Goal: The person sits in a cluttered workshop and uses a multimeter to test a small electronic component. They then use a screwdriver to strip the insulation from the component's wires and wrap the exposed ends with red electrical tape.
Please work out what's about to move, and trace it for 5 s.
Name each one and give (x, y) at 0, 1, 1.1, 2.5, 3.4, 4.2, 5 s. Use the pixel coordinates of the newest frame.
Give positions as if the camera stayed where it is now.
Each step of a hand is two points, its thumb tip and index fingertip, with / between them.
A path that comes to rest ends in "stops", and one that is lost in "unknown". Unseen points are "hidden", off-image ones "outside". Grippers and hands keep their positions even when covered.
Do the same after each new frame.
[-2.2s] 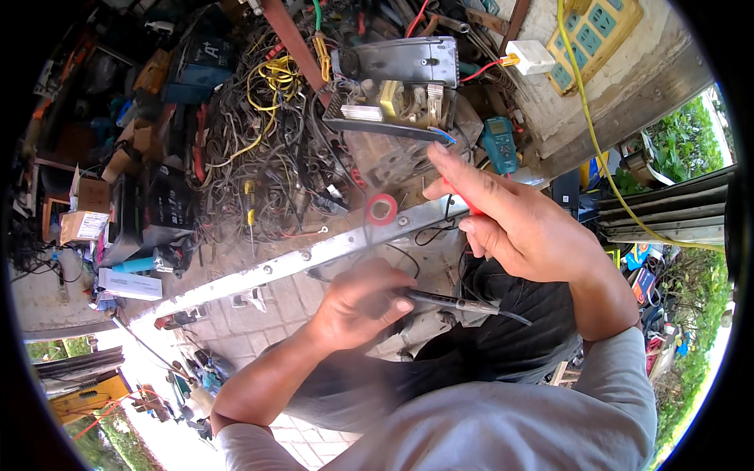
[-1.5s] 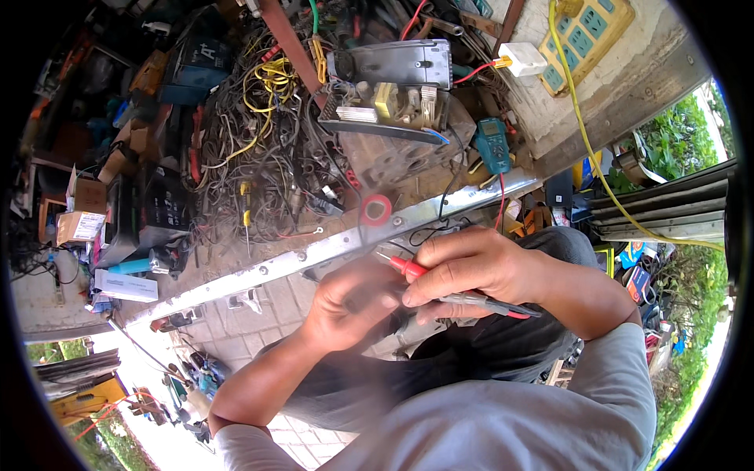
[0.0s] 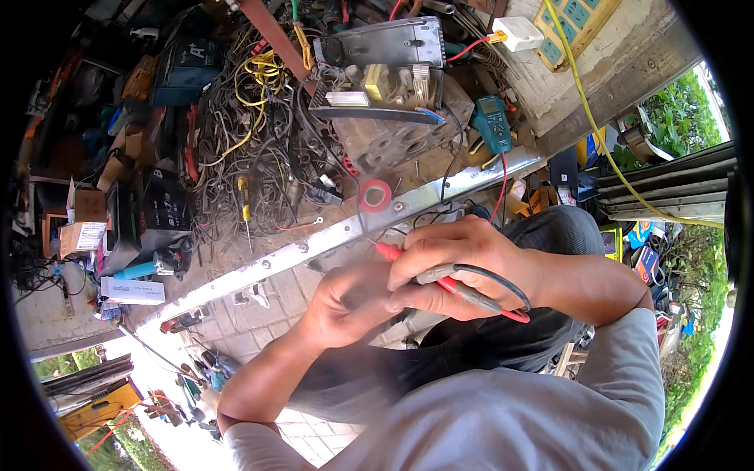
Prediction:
red multimeter probe: (438, 279) (468, 287) (468, 287) (475, 291) (447, 313) (454, 243) (433, 237)
black multimeter probe: (422, 279) hidden hidden hidden hidden (426, 284) (410, 261)
black plug connector with cable: (364, 293) (395, 315) (395, 316) (397, 320) (383, 319) (369, 273) (353, 264)
left hand: (394, 302)/(406, 281) (424, 329)/(428, 311) (423, 330)/(428, 312) (421, 326)/(428, 298) (417, 343)/(435, 304) (395, 296)/(405, 280) (359, 277)/(399, 271)
right hand: (404, 305)/(399, 283) (435, 312)/(426, 305) (434, 313)/(427, 307) (436, 318)/(428, 312) (426, 335)/(424, 321) (437, 274)/(411, 272) (420, 277)/(409, 258)

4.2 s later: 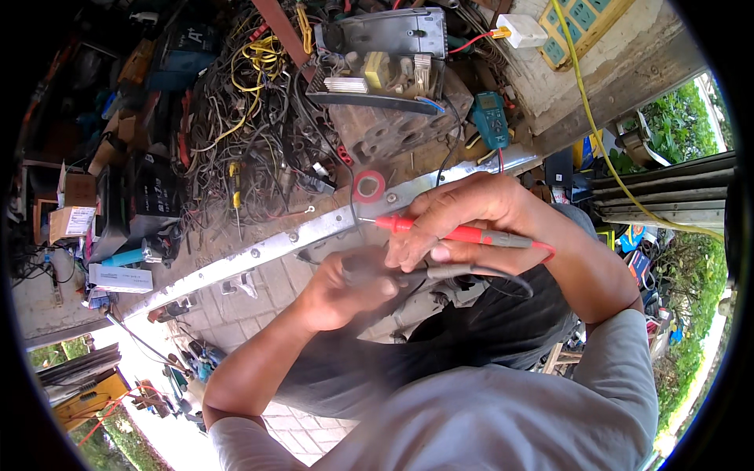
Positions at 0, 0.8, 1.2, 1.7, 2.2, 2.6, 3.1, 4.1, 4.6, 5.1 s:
red multimeter probe: (454, 233) (432, 227) (433, 228) (435, 230) (440, 247) (437, 252) (468, 287) (450, 313) (461, 314) (462, 305)
black multimeter probe: (424, 274) (408, 251) (408, 252) (410, 255) (414, 260) (431, 262) (452, 317) hidden hidden hidden
black plug connector with cable: (363, 263) (347, 253) (349, 254) (354, 254) (364, 256) (367, 272) (388, 306) (380, 311) (390, 316) (390, 311)
left hand: (389, 287)/(399, 271) (354, 266)/(393, 262) (361, 262)/(399, 267) (368, 259)/(397, 266) (380, 263)/(406, 266) (404, 294)/(405, 272) (417, 324)/(416, 296) (412, 330)/(425, 308) (416, 337)/(422, 315) (412, 325)/(431, 304)
right hand: (435, 264)/(409, 261) (417, 267)/(407, 247) (419, 266)/(408, 246) (417, 267)/(408, 249) (417, 276)/(407, 257) (417, 282)/(403, 263) (444, 323)/(422, 298) (446, 324)/(421, 311) (455, 318)/(443, 310) (435, 326)/(407, 314)

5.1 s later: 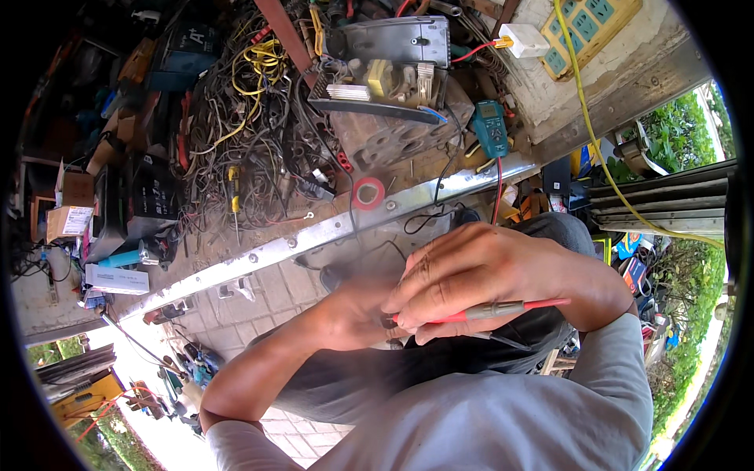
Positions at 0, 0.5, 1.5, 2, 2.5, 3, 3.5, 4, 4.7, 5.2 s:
red multimeter probe: (461, 314) (446, 331) (448, 330) (465, 168) (429, 342) (399, 290) (401, 298) (405, 295) (413, 281) (398, 299)
black multimeter probe: hidden hidden hidden (352, 212) (339, 189) (372, 211) (378, 213) (379, 209) (338, 180) (335, 177)
black plug connector with cable: (389, 319) (380, 327) (378, 326) (324, 241) (312, 229) (330, 242) (336, 245) (339, 239) (309, 220) (304, 228)
left hand: (411, 333)/(429, 313) (415, 344)/(426, 328) (411, 341)/(417, 331) (341, 244)/(361, 259) (325, 220)/(350, 243) (353, 239)/(376, 254) (363, 247)/(371, 250) (359, 241)/(375, 253) (321, 209)/(341, 233) (321, 215)/(345, 240)
right hand: (434, 334)/(407, 323) (436, 326)/(422, 325) (435, 331)/(424, 323) (446, 171)/(433, 170) (441, 338)/(439, 343) (403, 296)/(409, 284) (408, 302)/(410, 291) (398, 296)/(407, 288) (386, 291)/(404, 281) (366, 303)/(375, 299)

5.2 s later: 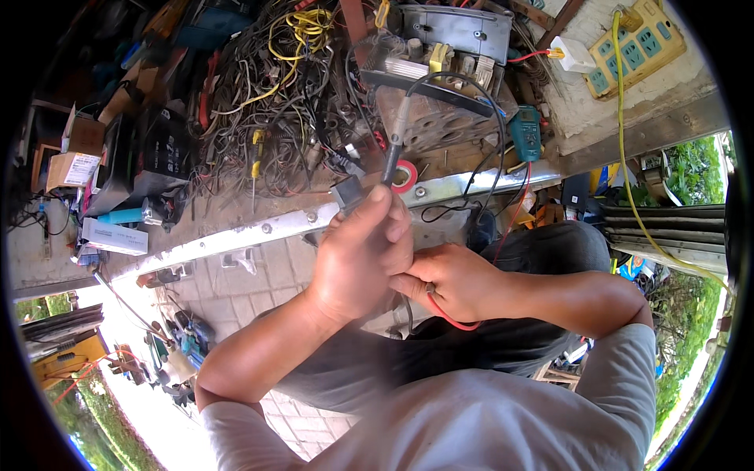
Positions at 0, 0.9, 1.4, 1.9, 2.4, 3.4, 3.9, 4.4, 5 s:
red multimeter probe: (429, 286) (504, 182) (501, 190) (491, 183) (484, 182) (464, 189) (472, 196) (502, 319) (461, 335)
black multimeter probe: (394, 148) (488, 180) (481, 210) (474, 208) (470, 208) (460, 221) (455, 220) (453, 277) (427, 283)
black plug connector with cable: (351, 198) (412, 231) (443, 216) (438, 213) (436, 213) (428, 215) (420, 221) (372, 204) (368, 203)
left hand: (373, 186)/(392, 216) (428, 279)/(448, 243) (431, 268)/(433, 255) (423, 267)/(420, 251) (422, 267)/(418, 253) (420, 267)/(419, 256) (407, 225)/(432, 233) (367, 193)/(387, 223) (367, 203)/(392, 214)
right hand: (397, 287)/(403, 284) (472, 148)/(453, 165) (449, 188)/(444, 198) (451, 179)/(450, 209) (451, 176)/(442, 207) (435, 185)/(431, 214) (429, 199)/(428, 218) (437, 276)/(450, 268) (426, 285)/(431, 280)

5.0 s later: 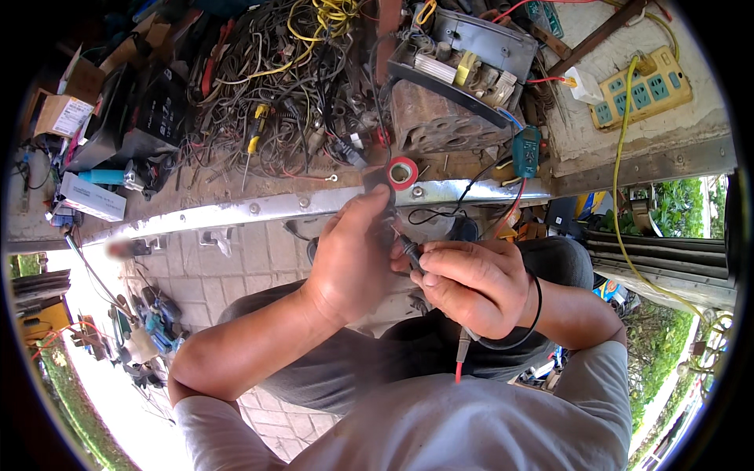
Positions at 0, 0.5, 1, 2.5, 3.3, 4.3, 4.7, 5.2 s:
red multimeter probe: (465, 331) (461, 330) (448, 329) (406, 350) (547, 225) (521, 239) (543, 218) (526, 245)
black multimeter probe: (435, 277) (435, 276) (428, 272) (336, 202) hidden hidden hidden hidden
black plug connector with cable: (379, 191) (378, 190) (367, 193) (303, 113) (404, 267) (392, 256) (395, 262) (387, 263)
left hand: (379, 190)/(401, 206) (377, 186)/(405, 199) (374, 176)/(400, 196) (309, 123)/(317, 141) (426, 273)/(413, 246) (397, 264)/(384, 236) (405, 268)/(390, 243) (396, 270)/(391, 239)
right hand: (432, 279)/(441, 274) (432, 275)/(442, 275) (423, 272)/(430, 275) (408, 369)/(403, 350) (532, 247)/(511, 233) (497, 258)/(487, 248) (525, 242)/(502, 232) (501, 269)/(489, 251)

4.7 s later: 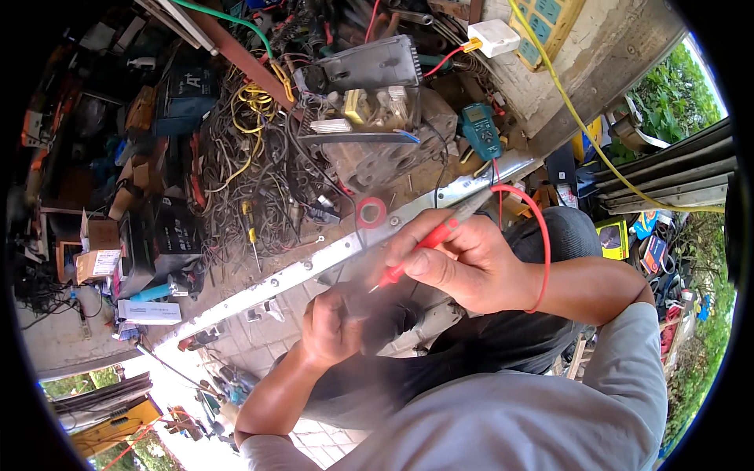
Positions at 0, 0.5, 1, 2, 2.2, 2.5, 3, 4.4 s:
red multimeter probe: (432, 239) (429, 269) (424, 278) (451, 226) (428, 260) (395, 288) (402, 283) (410, 294)
black multimeter probe: hidden hidden hidden (353, 343) (359, 326) (374, 316) (360, 289) (388, 286)
black plug connector with cable: (356, 305) (357, 306) (351, 307) (352, 259) (336, 235) (325, 228) (307, 229) (336, 281)
left hand: (366, 308)/(348, 291) (369, 308)/(351, 286) (364, 311)/(345, 290) (350, 281)/(359, 272) (336, 248)/(347, 251) (325, 240)/(339, 246) (301, 241)/(329, 226) (347, 299)/(338, 249)
right hand: (408, 275)/(390, 271) (399, 303)/(386, 289) (391, 312)/(386, 297) (423, 235)/(403, 235) (388, 276)/(397, 282) (359, 322)/(386, 326) (365, 313)/(389, 320) (406, 301)/(405, 288)

